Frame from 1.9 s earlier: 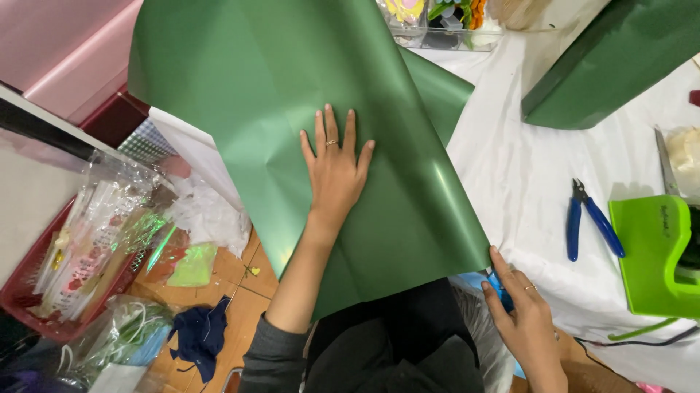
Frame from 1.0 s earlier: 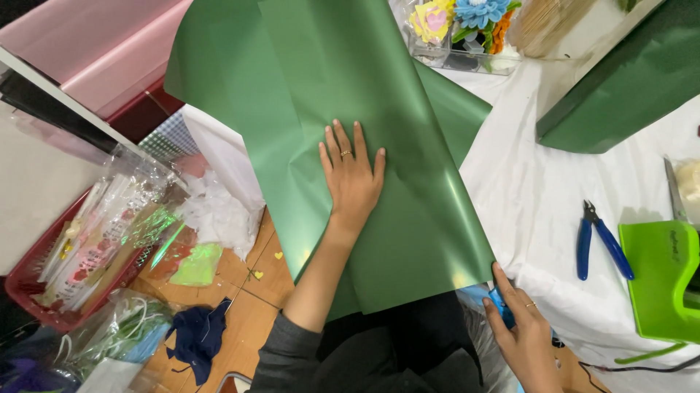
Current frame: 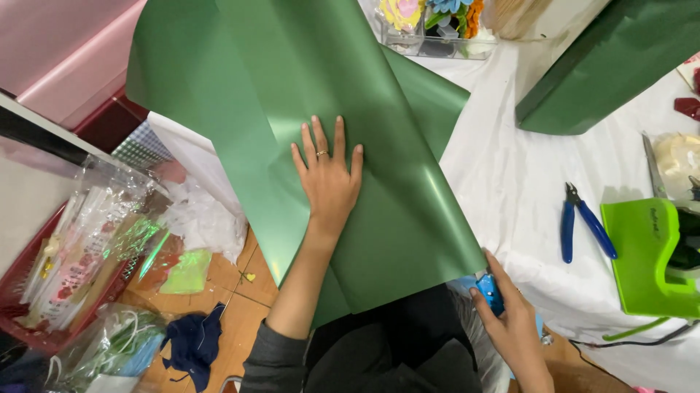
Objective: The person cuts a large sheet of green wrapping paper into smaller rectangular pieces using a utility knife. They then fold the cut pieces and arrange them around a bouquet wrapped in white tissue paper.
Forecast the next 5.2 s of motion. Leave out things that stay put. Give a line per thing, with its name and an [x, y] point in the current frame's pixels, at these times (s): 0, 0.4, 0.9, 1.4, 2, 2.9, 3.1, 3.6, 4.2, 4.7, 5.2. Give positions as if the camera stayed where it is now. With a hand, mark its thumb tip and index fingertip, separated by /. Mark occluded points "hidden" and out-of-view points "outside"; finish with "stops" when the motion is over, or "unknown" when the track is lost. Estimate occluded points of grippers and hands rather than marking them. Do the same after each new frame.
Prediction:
blue utility knife: [490, 293] [496, 291] [497, 292] [489, 295] [490, 295] [491, 296] [492, 296] [499, 296] [520, 301] [519, 287] [512, 269]
left hand: [358, 146]/[339, 118] [357, 146]/[341, 119] [358, 148]/[343, 118] [356, 150]/[341, 123] [355, 153]/[343, 124] [381, 149]/[363, 115] stops
right hand: [475, 292]/[487, 251] [480, 292]/[491, 251] [482, 290]/[491, 252] [475, 294]/[489, 253] [474, 293]/[487, 254] [477, 295]/[486, 254] [476, 295]/[485, 256] [482, 295]/[495, 283] [503, 304]/[511, 285] [500, 291]/[511, 278] [495, 273]/[504, 257]

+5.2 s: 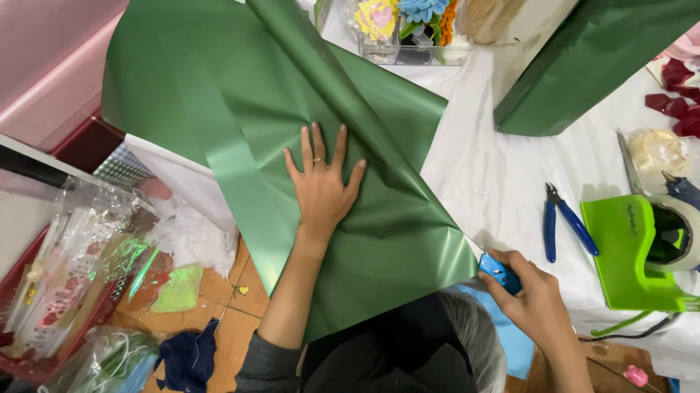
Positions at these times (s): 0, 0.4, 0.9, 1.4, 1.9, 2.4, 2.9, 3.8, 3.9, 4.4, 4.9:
blue utility knife: [500, 273] [503, 276] [497, 264] [484, 245] [489, 246] [487, 234] [487, 241] [479, 223] [478, 221] [468, 207] [468, 201]
right hand: [483, 278]/[491, 261] [486, 283]/[493, 265] [485, 271]/[490, 256] [475, 252]/[476, 229] [476, 254]/[483, 233] [476, 243]/[481, 221] [475, 251]/[479, 228] [467, 229]/[470, 208] [467, 226]/[468, 206] [456, 214]/[457, 193] [453, 206]/[459, 193]

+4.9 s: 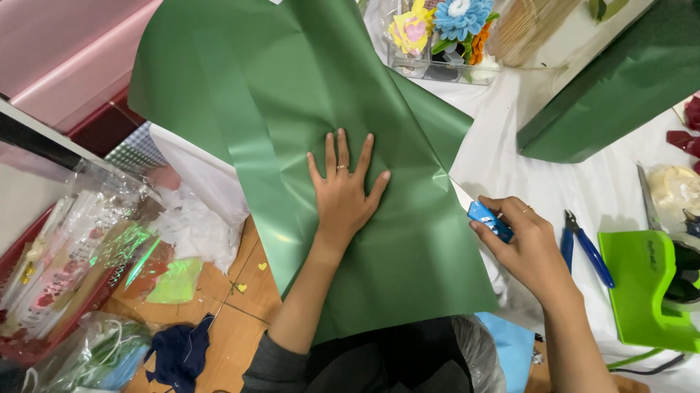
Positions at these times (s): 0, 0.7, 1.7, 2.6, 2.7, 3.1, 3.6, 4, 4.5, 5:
blue utility knife: [491, 222] [473, 196] [455, 156] [450, 135] [449, 133] [445, 128] [440, 123] [445, 135] [429, 115] [439, 118]
green wrapping paper sheet: [357, 175] [356, 173] [354, 165] [353, 160] [353, 159] [354, 161] stops
left hand: [389, 171]/[372, 135] [388, 172]/[372, 135] [389, 173]/[372, 134] [388, 172]/[353, 130] stops
right hand: [475, 225]/[482, 212] [463, 199]/[468, 184] [448, 158]/[453, 144] [442, 138]/[448, 124] [439, 136]/[445, 122] [436, 129]/[442, 116] [430, 129]/[434, 112] [435, 144]/[440, 123] [419, 126]/[424, 106] [431, 125]/[436, 106]

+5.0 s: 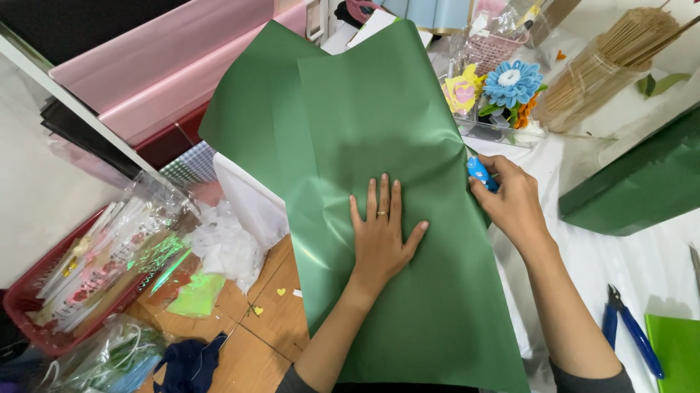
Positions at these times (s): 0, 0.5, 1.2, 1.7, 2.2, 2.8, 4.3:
blue utility knife: [481, 175] [491, 183] [528, 237] [547, 314] [547, 315] [537, 307] [482, 189]
right hand: [473, 181]/[480, 163] [480, 188]/[487, 170] [512, 228]/[515, 218] [530, 322]/[527, 299] [533, 321]/[528, 299] [522, 316]/[520, 293] [473, 196]/[480, 175]

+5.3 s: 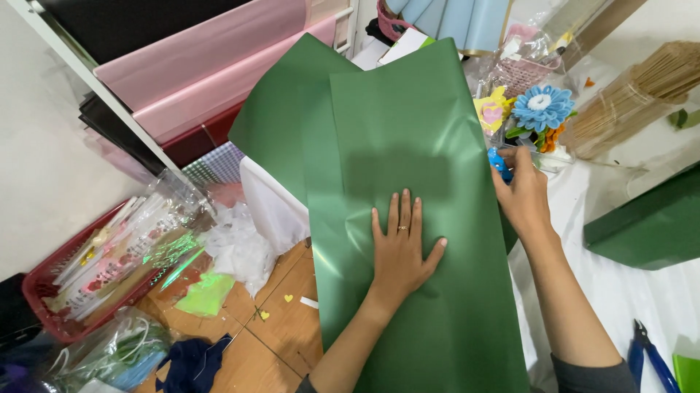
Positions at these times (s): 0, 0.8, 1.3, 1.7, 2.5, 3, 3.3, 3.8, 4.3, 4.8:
blue utility knife: [500, 165] [494, 132] [496, 104] [542, 114] [568, 273] stops
green wrapping paper sheet: [419, 224] [418, 218] [416, 216] [416, 219] [416, 228] [393, 219] [377, 190] [375, 187] [377, 189] [421, 198]
green wrapping paper sheet: hidden hidden hidden [323, 210] [344, 315] [332, 95] [299, 58] outside stops
left hand: [445, 240]/[419, 199] [444, 240]/[418, 200] [445, 239]/[417, 200] [443, 239]/[418, 199] [379, 239]/[376, 202] [330, 255]/[296, 235] [346, 255]/[319, 224] [347, 250]/[322, 218] [348, 250]/[324, 217] [340, 253]/[321, 230]
right hand: [492, 169]/[501, 156] [486, 135]/[496, 123] [488, 110]/[499, 98] [533, 120]/[553, 110] [481, 229]/[489, 217] [466, 197]/[466, 173] [451, 136]/[440, 120] [403, 160]/[403, 145] [415, 150]/[421, 135] [499, 175]/[502, 177]

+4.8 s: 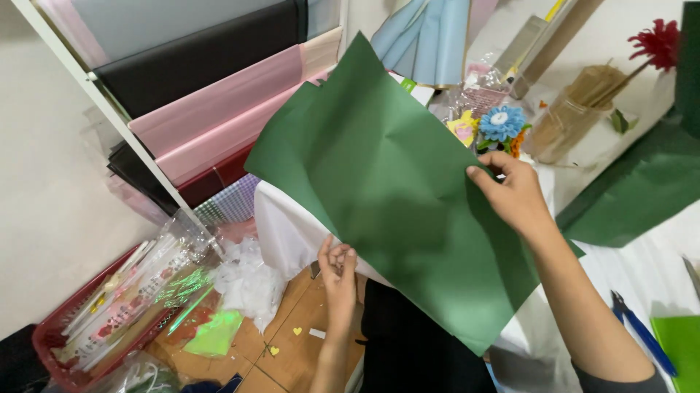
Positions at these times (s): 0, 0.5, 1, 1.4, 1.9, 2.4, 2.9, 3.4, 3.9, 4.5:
green wrapping paper sheet: [413, 196] [501, 250] [546, 392] [570, 336] [533, 342] [504, 342] [505, 345] [505, 343] [503, 341] [512, 362]
left hand: [349, 253]/[332, 236] [317, 297]/[342, 244] outside [397, 340]/[396, 310] [459, 392]/[462, 361] [442, 377]/[440, 349] [447, 383]/[448, 358] [445, 379]/[440, 348] [444, 379]/[442, 352] [435, 375]/[442, 347]
right hand: [473, 170]/[475, 172] [618, 231]/[611, 227] [668, 302]/[623, 284] outside outside outside outside outside outside outside

